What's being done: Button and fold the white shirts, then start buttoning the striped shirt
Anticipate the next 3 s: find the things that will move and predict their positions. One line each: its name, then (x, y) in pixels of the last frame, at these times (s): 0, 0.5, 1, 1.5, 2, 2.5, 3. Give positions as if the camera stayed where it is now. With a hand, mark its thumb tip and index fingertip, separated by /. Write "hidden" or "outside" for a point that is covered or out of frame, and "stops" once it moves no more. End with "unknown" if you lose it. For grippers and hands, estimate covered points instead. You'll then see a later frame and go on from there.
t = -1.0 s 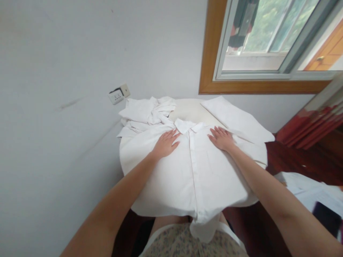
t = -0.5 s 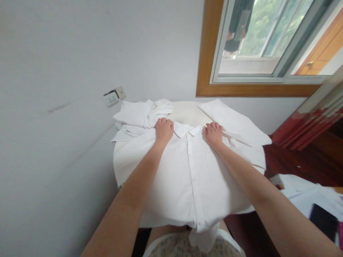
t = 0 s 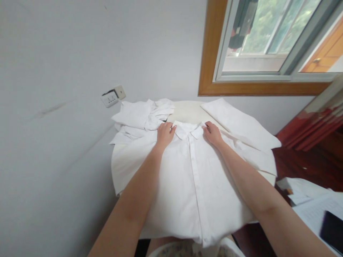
white button-up shirt: (194, 180) (194, 180) (195, 175) (196, 172) (198, 177) stops
left hand: (175, 126)/(174, 128) (174, 126)/(173, 124) (178, 116)/(176, 113) (178, 119)/(177, 115) (192, 140)/(192, 133) (191, 141)/(191, 135) (153, 128)/(151, 121)
right hand: (204, 127)/(204, 126) (205, 128)/(206, 122) (206, 115)/(204, 115) (201, 119)/(199, 118) (200, 121)/(198, 119) (192, 136)/(190, 132) (191, 138)/(191, 133)

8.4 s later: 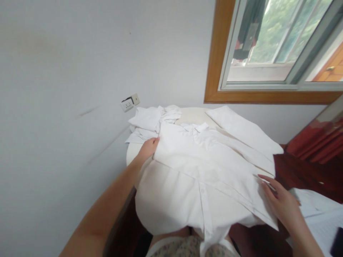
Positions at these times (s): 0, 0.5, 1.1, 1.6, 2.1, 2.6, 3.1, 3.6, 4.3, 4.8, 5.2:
left hand: (160, 138)/(160, 145) (159, 137)/(158, 143) (161, 140)/(160, 145) (162, 127)/(161, 136) (166, 119)/(167, 116) (181, 146)/(183, 140) (181, 153)/(181, 142) (178, 149)/(181, 142) (178, 150)/(181, 142) (177, 145)/(177, 136) (172, 138)/(168, 130)
right hand: (262, 184)/(260, 177) (261, 182)/(262, 183) (257, 183)/(261, 186) (257, 185)/(260, 186) (258, 185)/(259, 185) (258, 185)/(259, 185) (225, 162)/(219, 150) (190, 168)/(189, 157) (237, 196)/(233, 178) (209, 182)/(209, 169) (209, 182)/(210, 169)

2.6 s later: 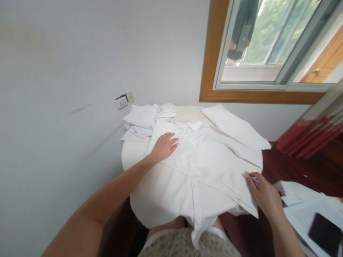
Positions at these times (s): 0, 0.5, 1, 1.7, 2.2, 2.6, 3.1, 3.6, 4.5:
left hand: (176, 144)/(178, 138) (177, 150)/(176, 140) (173, 147)/(176, 140) (173, 147)/(176, 140) (172, 143)/(172, 134) (167, 135)/(164, 128) (195, 156)/(197, 149) (193, 155)/(196, 149) (193, 155)/(196, 149)
right hand: (247, 177)/(248, 178) (217, 157)/(212, 146) (185, 164)/(184, 153) (228, 188)/(225, 172) (202, 176)/(203, 165) (203, 176)/(203, 164) (203, 176)/(204, 164) (264, 173)/(262, 172) (321, 145)/outside

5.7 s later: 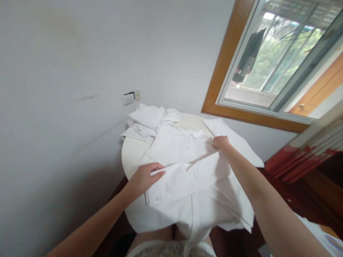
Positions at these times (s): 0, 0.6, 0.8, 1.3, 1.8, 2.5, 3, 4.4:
left hand: (164, 171)/(164, 172) (159, 176)/(161, 177) (159, 175)/(161, 177) (143, 178)/(143, 178) (139, 181)/(141, 173) (174, 190)/(177, 174) unknown
right hand: (216, 143)/(215, 142) (218, 136)/(218, 137) unknown

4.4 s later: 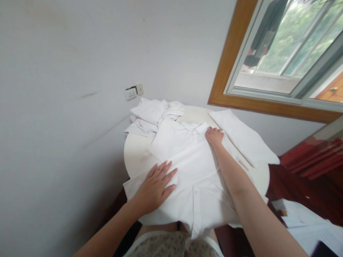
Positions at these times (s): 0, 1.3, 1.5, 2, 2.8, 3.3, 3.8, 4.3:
white button-up shirt: (191, 174) (191, 176) (190, 176) (190, 179) (190, 178) (192, 161) (192, 169) (191, 167)
left hand: (173, 187)/(178, 171) (178, 126)/(178, 119) (175, 123)/(173, 119) (172, 121)/(168, 119) (170, 121)/(166, 121) (168, 85)/(166, 87) (157, 132)/(160, 131) (159, 125)/(156, 129)
right hand: (208, 131)/(210, 128) (205, 134)/(210, 129) (211, 133)/(211, 132) (216, 131)/(218, 131) (216, 130)/(217, 129) (226, 102)/(224, 104) (225, 145)/(220, 143) (228, 138)/(229, 133)

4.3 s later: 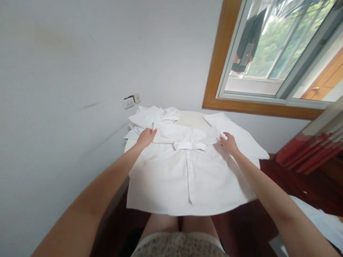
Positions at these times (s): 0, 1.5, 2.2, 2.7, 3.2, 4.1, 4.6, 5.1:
left hand: (156, 130)/(154, 134) (180, 137)/(179, 131) (162, 136)/(161, 130) (181, 156)/(183, 147) (175, 153)/(179, 150) (188, 152)/(190, 143) (188, 152)/(189, 143) (168, 182)/(174, 173)
right hand: (221, 138)/(222, 134) (189, 135)/(191, 132) (210, 136)/(210, 134) (198, 155)/(195, 147) (203, 153)/(199, 150) (191, 158)/(190, 148) (199, 154)/(205, 145) (212, 179)/(206, 167)

